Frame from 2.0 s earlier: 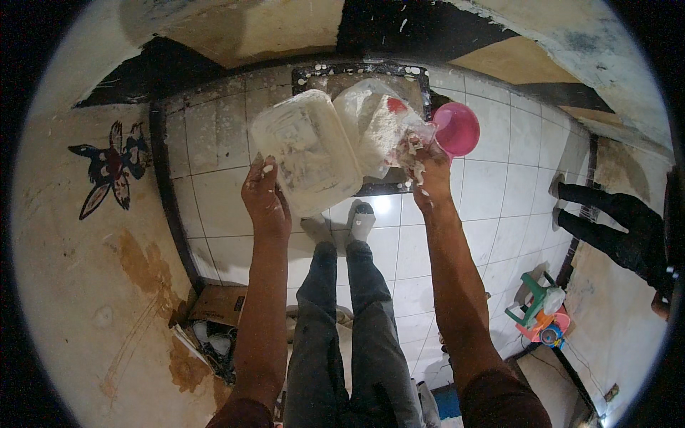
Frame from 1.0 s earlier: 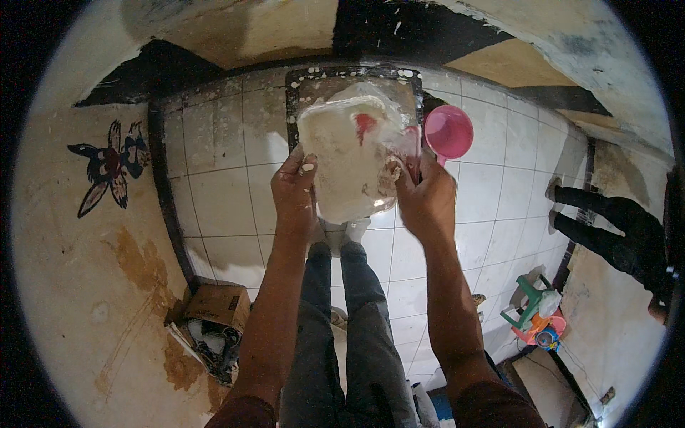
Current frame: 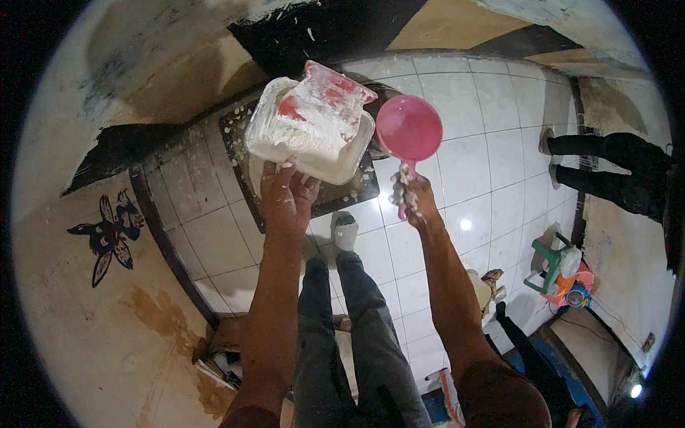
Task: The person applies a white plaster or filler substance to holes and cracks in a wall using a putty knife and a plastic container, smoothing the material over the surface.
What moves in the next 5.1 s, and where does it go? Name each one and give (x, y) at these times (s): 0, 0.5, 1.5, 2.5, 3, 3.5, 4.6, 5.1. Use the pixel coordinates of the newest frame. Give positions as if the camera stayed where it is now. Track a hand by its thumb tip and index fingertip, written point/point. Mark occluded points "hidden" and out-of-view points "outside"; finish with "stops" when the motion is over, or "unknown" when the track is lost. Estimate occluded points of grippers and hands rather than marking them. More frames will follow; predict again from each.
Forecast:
white plastic container: (309, 135) (324, 130) (331, 132) (330, 134) (324, 132) (317, 133) (309, 132) (309, 138)
pink water dipper: (409, 128) (433, 163) (411, 158) (404, 157) (425, 152) (398, 111) (399, 119) (398, 120)
left hand: (293, 162)/(282, 142) (319, 164)/(305, 142) (329, 167)/(313, 146) (327, 165)/(315, 147) (320, 165)/(306, 147) (303, 166)/(293, 143) (292, 162)/(283, 145) (294, 169)/(286, 151)
right hand: (406, 170)/(396, 177) (406, 229)/(399, 227) (386, 223)/(385, 227) (384, 223)/(382, 227) (408, 211)/(406, 214) (389, 156)/(389, 157) (388, 165)/(394, 159) (391, 166)/(394, 161)

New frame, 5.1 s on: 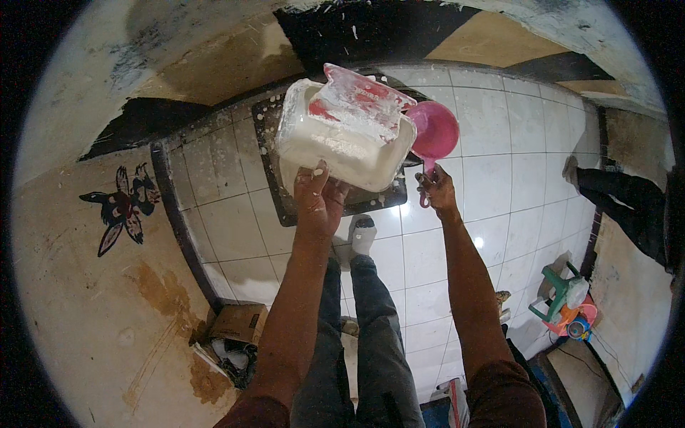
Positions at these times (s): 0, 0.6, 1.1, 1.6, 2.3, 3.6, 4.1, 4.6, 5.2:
white plastic container: (345, 137) (343, 145) (342, 148) (322, 161) hidden hidden hidden hidden hidden
red plastic putty scraper: (361, 102) (373, 119) (373, 126) (369, 126) hidden hidden hidden hidden hidden
pink water dipper: (432, 131) (431, 157) stops
left hand: (326, 166)/(319, 148) (314, 163)/(311, 145) (318, 170)/(314, 154) (300, 190)/(301, 161) unknown
right hand: (419, 176)/(422, 171) (432, 171)/(441, 162) (429, 116)/(429, 103) (404, 137)/(426, 98) unknown

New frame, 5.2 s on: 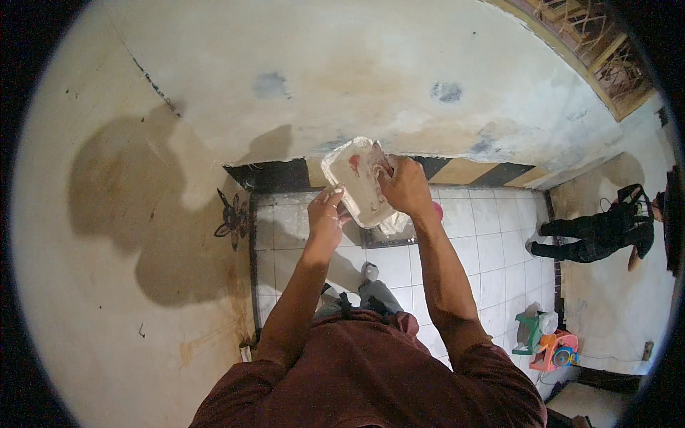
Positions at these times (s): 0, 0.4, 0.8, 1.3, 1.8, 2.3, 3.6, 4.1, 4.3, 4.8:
white plastic container: (359, 183) (385, 177) (412, 170) (417, 159) (393, 150) (350, 140) (340, 157) stops
red plastic putty scraper: (371, 171) (387, 174) (415, 161) (432, 142) (404, 135) (352, 124) (350, 142) (354, 144) (334, 151) (343, 141)
left hand: (341, 190)/(342, 184) (372, 187)/(373, 179) (400, 176)/(400, 171) (402, 166)/(399, 163) (377, 155)/(377, 155) (334, 146)/(336, 143) (325, 162)/(325, 161) (322, 164)/(323, 162) stops
right hand: (376, 174)/(382, 169) (399, 179)/(402, 176) (425, 165)/(429, 163) (438, 141)/(441, 138) (411, 134)/(415, 134) (366, 123)/(371, 121) (355, 140)/(362, 139) (361, 142)/(367, 141) (344, 150)/(349, 148) (350, 141)/(357, 138)

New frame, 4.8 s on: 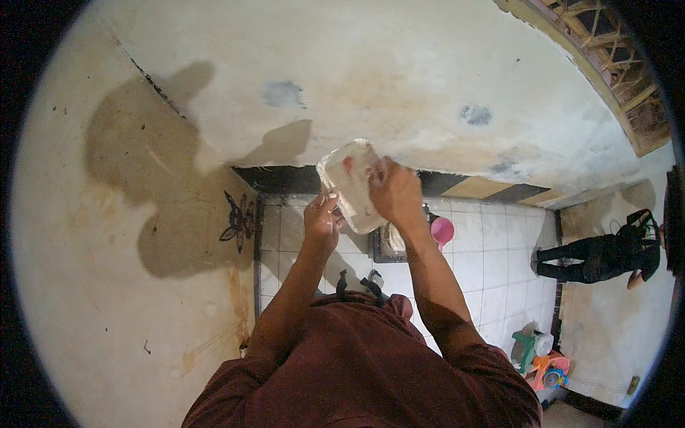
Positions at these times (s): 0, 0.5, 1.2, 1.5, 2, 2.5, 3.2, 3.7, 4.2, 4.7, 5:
red plastic putty scraper: (365, 171) (369, 165) (350, 178) (353, 176) (345, 178) (351, 172) (363, 170) (346, 180) stops
right hand: (373, 172)/(380, 168) (377, 166)/(385, 167) (360, 180)/(369, 178) (364, 180)/(373, 178) (356, 184)/(364, 175) (364, 179)/(371, 175) (371, 169)/(380, 169) (357, 183)/(363, 179) stops

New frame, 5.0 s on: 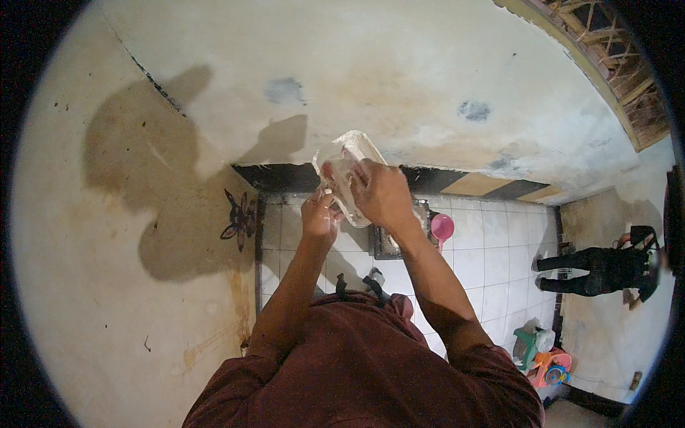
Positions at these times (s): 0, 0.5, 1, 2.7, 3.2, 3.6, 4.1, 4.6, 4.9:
white plastic container: (349, 178) (352, 179) (356, 177) (357, 181) (362, 183) (362, 182) (362, 179) (360, 172) (359, 171)
red plastic putty scraper: (344, 173) (353, 168) (375, 160) (353, 177) (379, 162) (380, 162) (374, 159) (380, 145) (387, 150)
left hand: (332, 190)/(332, 179) (336, 191)/(334, 178) (337, 186)/(337, 179) (341, 193)/(339, 184) (345, 190)/(343, 186) (347, 187)/(345, 182) (344, 183)/(343, 180) (339, 177)/(340, 175) (339, 177)/(340, 174)
right hand: (357, 176)/(365, 173) (362, 173)/(370, 171) (382, 159)/(391, 161) (364, 181)/(373, 180) (386, 163)/(396, 167) (389, 164)/(398, 165) (383, 159)/(389, 158) (387, 153)/(391, 151) (389, 157)/(394, 154)

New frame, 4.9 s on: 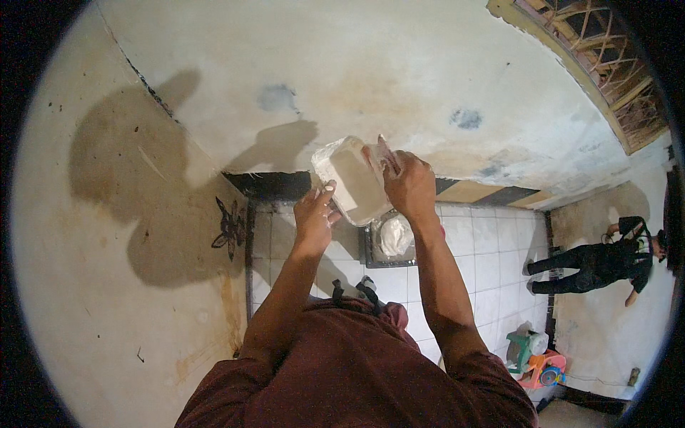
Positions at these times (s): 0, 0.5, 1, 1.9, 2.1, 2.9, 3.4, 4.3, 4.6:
red plastic putty scraper: (381, 159) (332, 181) (353, 157) (379, 159) (367, 171) (355, 185) (351, 183) (351, 179) (356, 174)
left hand: (333, 186)/(333, 183) (328, 184)/(330, 182) (331, 185)/(331, 181) (332, 186)/(334, 182) (335, 194)/(335, 191) (336, 202)/(337, 195) (336, 200)/(337, 193) stops
right hand: (383, 166)/(388, 164) (344, 186)/(350, 179) (363, 162)/(369, 158) (387, 161)/(393, 161) (372, 175)/(380, 177) (363, 190)/(369, 190) (360, 188)/(365, 186) (362, 184)/(366, 177) (366, 179)/(372, 176)

